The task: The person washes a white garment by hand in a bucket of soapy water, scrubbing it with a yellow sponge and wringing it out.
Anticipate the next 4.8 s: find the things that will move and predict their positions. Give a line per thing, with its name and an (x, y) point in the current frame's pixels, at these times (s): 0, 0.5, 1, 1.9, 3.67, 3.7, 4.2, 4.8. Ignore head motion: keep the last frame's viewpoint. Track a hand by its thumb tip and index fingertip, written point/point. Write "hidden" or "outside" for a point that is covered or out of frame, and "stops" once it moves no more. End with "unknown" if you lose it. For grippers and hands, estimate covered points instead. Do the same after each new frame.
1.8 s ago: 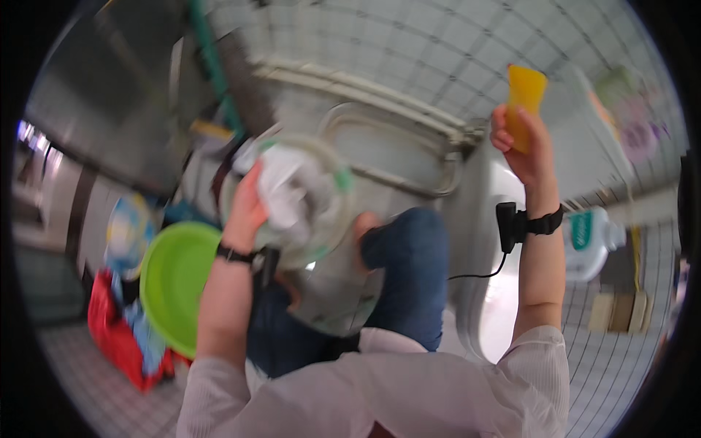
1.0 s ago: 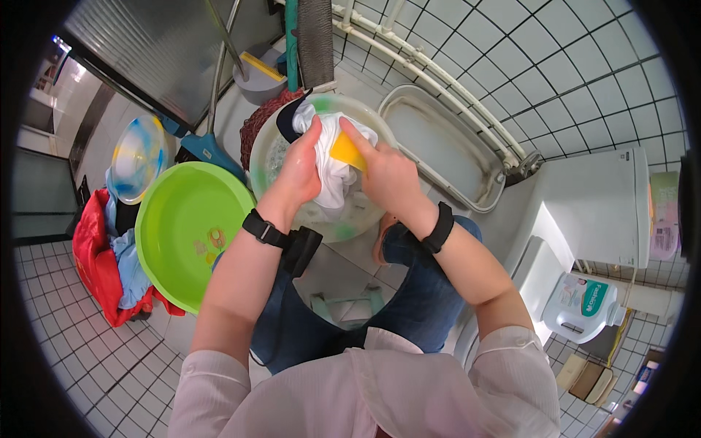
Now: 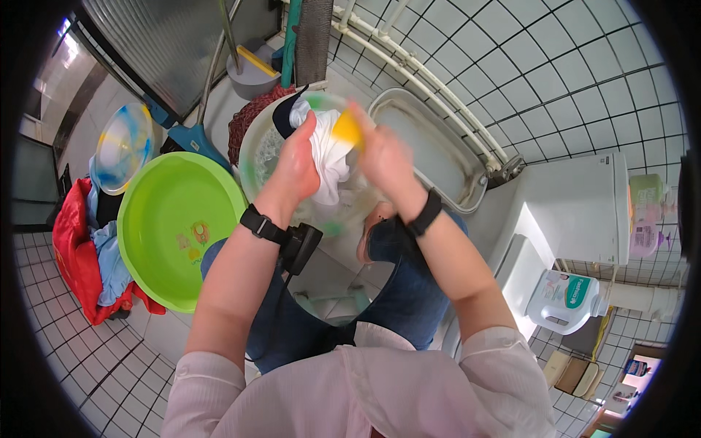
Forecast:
yellow soap-like sponge bar: (348, 128) (360, 119) (356, 123) (353, 114) (491, 151) (504, 152) (640, 218) (627, 222)
white garment with navy collar: (329, 151) (334, 152) (337, 153) (331, 150) (342, 154) (345, 156) (332, 171) (329, 169)
left hand: (311, 112)/(344, 115) (312, 113)/(342, 115) (319, 114)/(346, 116) (311, 111)/(339, 112) (335, 128)/(343, 121) (339, 132)/(344, 123) (322, 150)/(327, 135) (312, 146)/(318, 136)
right hand: (369, 145)/(354, 102) (375, 137)/(362, 94) (374, 146)/(357, 102) (365, 135)/(351, 94) (467, 160)/(461, 134) (482, 163)/(475, 137) (641, 213)/(636, 212) (627, 221)/(624, 222)

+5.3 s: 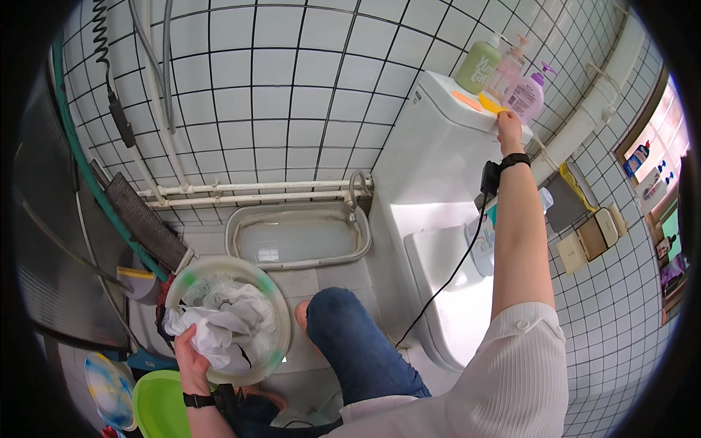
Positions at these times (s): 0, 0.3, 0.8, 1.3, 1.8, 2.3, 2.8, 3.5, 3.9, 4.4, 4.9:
white garment with navy collar: (222, 327) (224, 330) (203, 325) (206, 324) (192, 317) (209, 317) (187, 308) (194, 316) (209, 314) (205, 312) (210, 316)
left hand: (192, 325)/(196, 313) (197, 325)/(198, 312) (195, 320)/(191, 303) (193, 315)/(191, 306) (178, 313)/(193, 311) (181, 303)/(196, 299) (180, 307)/(197, 299) (182, 318)/(194, 312) (183, 301)/(198, 294) (183, 301)/(191, 290) (192, 297)/(198, 295)
right hand: (501, 112)/(497, 114) (489, 127)/(489, 124) (202, 300)/(207, 308) (199, 308)/(204, 310) (188, 326)/(205, 323) (190, 289)/(200, 297) (186, 314)/(201, 311) (188, 321)/(206, 321) (186, 290)/(199, 304) (192, 277)/(192, 288) (209, 238)/(193, 247)

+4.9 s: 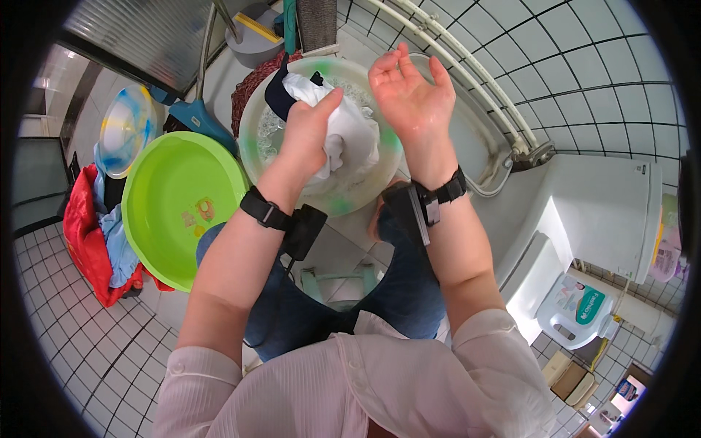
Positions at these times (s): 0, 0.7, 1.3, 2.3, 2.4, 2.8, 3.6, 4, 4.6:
white garment with navy collar: (340, 128) (295, 120) (329, 127) (301, 111) (306, 112) (321, 111) (329, 118) (323, 125) (310, 102)
left hand: (341, 93)/(346, 95) (332, 112)/(347, 101) (322, 85)/(338, 87) (314, 95)/(334, 103) (324, 102)/(344, 113) (307, 102)/(324, 111) (297, 71)/(327, 80) (312, 87)/(329, 100) (312, 94)/(332, 103)
right hand: (431, 58)/(401, 48) (303, 46)/(292, 25) (354, 93)/(340, 105) (316, 108)/(329, 122) (324, 97)/(330, 115) (313, 121)/(324, 139) (358, 78)/(348, 102) (326, 108)/(323, 119) (319, 116)/(330, 127)

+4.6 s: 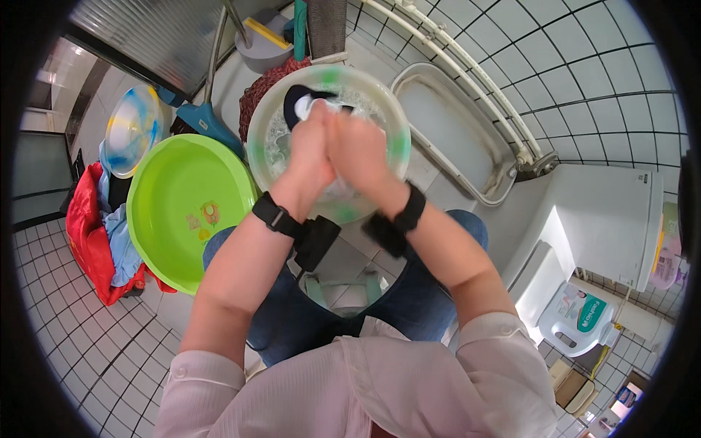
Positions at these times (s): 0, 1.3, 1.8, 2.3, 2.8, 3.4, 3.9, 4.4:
white garment with navy collar: (320, 109) (334, 123) (345, 121) (332, 119) (312, 115) (344, 125) (322, 105) (320, 110)
left hand: (322, 102)/(341, 111) (317, 84)/(327, 81) (340, 90)/(362, 114) (334, 104)/(347, 115) (320, 111)/(333, 115) (318, 78)/(337, 87) (314, 92)/(338, 105) (319, 96)/(345, 115)
right hand: (328, 124)/(339, 134) (353, 105)/(351, 116) (353, 89)/(357, 107) (341, 105)/(343, 120) (320, 122)/(330, 141) (371, 82)/(359, 101) (321, 120)/(329, 132) (333, 115)/(341, 122)

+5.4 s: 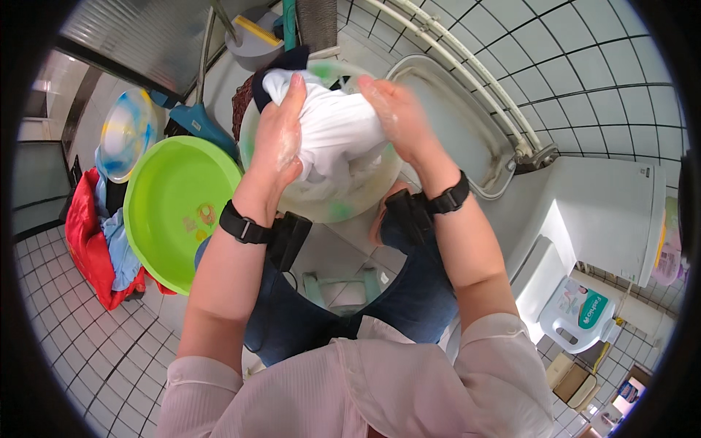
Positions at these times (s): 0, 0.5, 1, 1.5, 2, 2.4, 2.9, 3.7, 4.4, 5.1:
white garment with navy collar: (331, 127) (330, 118) (320, 109) (318, 113) (336, 125) (336, 117) (347, 107) (319, 125) (350, 108) (365, 107)
left hand: (296, 75)/(327, 91) (312, 88)/(329, 79) (295, 87)/(327, 101) (302, 102)/(325, 113) (309, 76)/(346, 88) (292, 67)/(343, 74) (300, 99)/(327, 92) (323, 107)/(339, 112) (301, 84)/(334, 89) (320, 103)/(324, 85)
right hand: (361, 80)/(355, 100) (361, 101)/(359, 115) (310, 131)/(321, 128) (301, 130)/(314, 147) (367, 72)/(362, 95) (365, 92)/(351, 111) (416, 70)/(390, 67) (324, 105)/(330, 126) (409, 65)/(391, 71) (464, 56)/(445, 53)

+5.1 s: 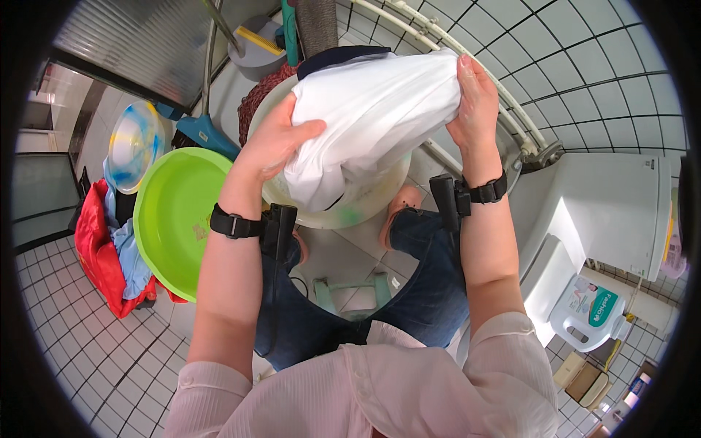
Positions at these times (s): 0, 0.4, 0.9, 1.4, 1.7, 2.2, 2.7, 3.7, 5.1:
white garment with navy collar: (368, 114) (363, 108) (333, 125) (346, 133) (311, 145) (343, 109) (365, 123) (315, 108) (334, 151)
left hand: (323, 112)/(327, 94) (291, 82)/(302, 76) (323, 120)/(344, 122) (350, 140)/(348, 121) (272, 105)/(288, 101) (299, 79)/(313, 62) (368, 134)/(354, 101) (348, 132)/(348, 116) (330, 148)/(329, 154)
right hand: (463, 59)/(444, 56) (452, 62)/(433, 62) (320, 138)/(332, 142) (367, 92)/(372, 77) (343, 163)/(331, 135) (386, 85)/(372, 80) (372, 86)/(380, 61) (373, 111)/(365, 85) (361, 143)/(359, 128)

